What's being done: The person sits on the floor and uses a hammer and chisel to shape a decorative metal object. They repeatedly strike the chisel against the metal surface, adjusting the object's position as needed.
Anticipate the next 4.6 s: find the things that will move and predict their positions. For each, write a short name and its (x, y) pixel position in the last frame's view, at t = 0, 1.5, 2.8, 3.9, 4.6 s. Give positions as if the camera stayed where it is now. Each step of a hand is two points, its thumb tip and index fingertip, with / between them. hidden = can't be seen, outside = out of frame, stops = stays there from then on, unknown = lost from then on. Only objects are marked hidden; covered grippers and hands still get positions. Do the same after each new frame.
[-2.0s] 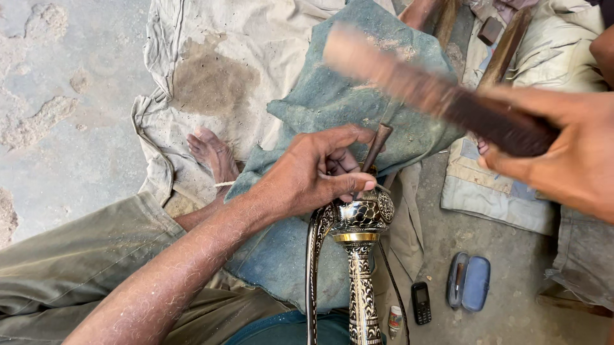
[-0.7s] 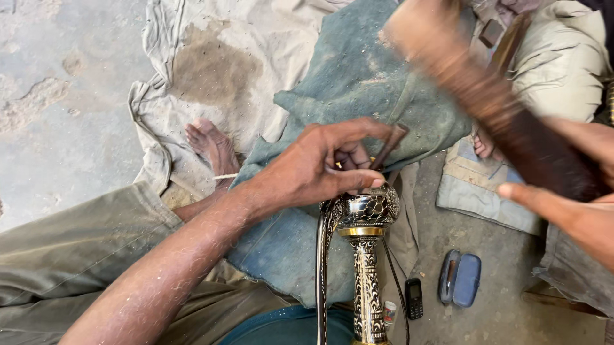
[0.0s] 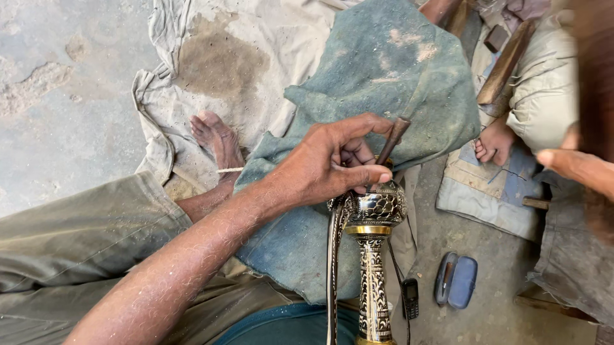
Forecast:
wooden mallet stick: (597, 96) (529, 79) (568, 85) (579, 271) (521, 209)
small metal chisel: (390, 143) (381, 142) (379, 153) (414, 181) (421, 192)
left hand: (386, 179)/(397, 128) (383, 178)/(379, 145) (384, 186)/(369, 163) (398, 212)/(420, 174) (402, 218)/(428, 181)
right hand: (513, 156)/(526, 148) (535, 163)/(517, 105) (506, 183)/(490, 127) (538, 259)/(540, 234) (540, 262)/(535, 251)

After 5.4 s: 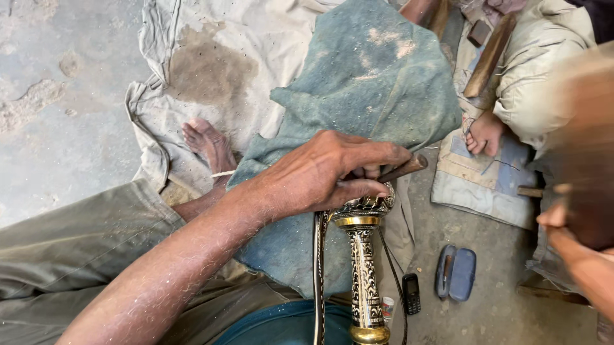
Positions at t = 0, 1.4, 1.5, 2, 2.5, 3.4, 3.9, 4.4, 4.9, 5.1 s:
wooden mallet stick: (585, 153) (516, 188) (573, 169) (582, 248) (585, 246) (555, 195) (552, 199) (546, 201) (567, 187) (543, 142)
small metal chisel: (401, 171) (398, 170) (401, 169) (411, 178) (413, 184) (416, 185) (414, 183) (412, 176) (402, 154) (399, 151)
left hand: (387, 200)/(409, 157) (389, 196)/(409, 155) (391, 199)/(410, 157) (392, 205)/(423, 162) (392, 207)/(423, 171) (393, 205)/(427, 171) (399, 204)/(434, 166) (401, 200)/(428, 164) (392, 187)/(401, 149) (393, 182)/(403, 141)
right hand: (545, 230)/(543, 223) (551, 235)/(553, 228) (550, 238)/(554, 232) (547, 246)/(552, 240) (543, 246)/(547, 253) (543, 249)/(545, 247) (546, 241)/(560, 232) (518, 260)/(526, 243) (513, 238)/(518, 235) (523, 223)/(522, 218)

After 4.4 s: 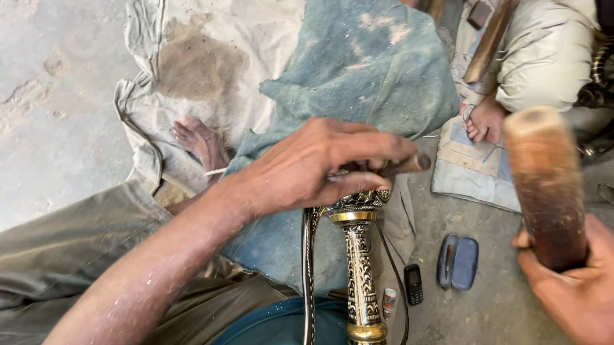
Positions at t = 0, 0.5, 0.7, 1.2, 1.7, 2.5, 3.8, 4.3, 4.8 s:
wooden mallet stick: (547, 187) (569, 172) (544, 126) (485, 149) (508, 126) (484, 156) (545, 184) (483, 164) (488, 136)
small metal chisel: (403, 167) (394, 144) (391, 141) (397, 150) (398, 153) (398, 152) (400, 147) (395, 144) (389, 141)
left hand: (391, 192)/(419, 153) (384, 178)/(393, 138) (385, 173)/(394, 130) (385, 179)/(397, 142) (386, 181)/(401, 140) (384, 179)/(402, 138) (388, 176)/(409, 129) (385, 173)/(400, 129) (380, 173)/(395, 128)
right hand: (518, 248)/(526, 231) (513, 226)/(518, 223) (524, 210)/(522, 205) (512, 202)/(510, 177) (497, 209)/(499, 184) (509, 211)/(507, 197) (514, 212)/(513, 206) (524, 209)/(526, 195) (511, 206)/(519, 189)

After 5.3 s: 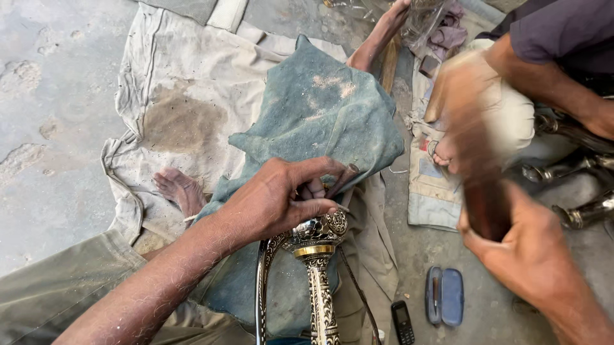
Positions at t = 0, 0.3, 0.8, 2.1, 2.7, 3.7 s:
wooden mallet stick: (477, 153) (447, 171) (526, 208) (493, 285) (417, 260) (502, 317)
small metal chisel: (341, 182) (342, 179) (338, 183) (341, 226) (339, 231) (346, 240)
left hand: (333, 210)/(343, 170) (336, 207)/(346, 166) (332, 210)/(342, 169) (329, 245)/(346, 215) (331, 248)/(349, 224) (327, 251)/(348, 229)
right hand: (478, 241)/(475, 205) (472, 225)/(482, 194) (482, 202)/(500, 184) (428, 308)/(450, 285) (429, 302)/(448, 283) (444, 315)/(459, 308)

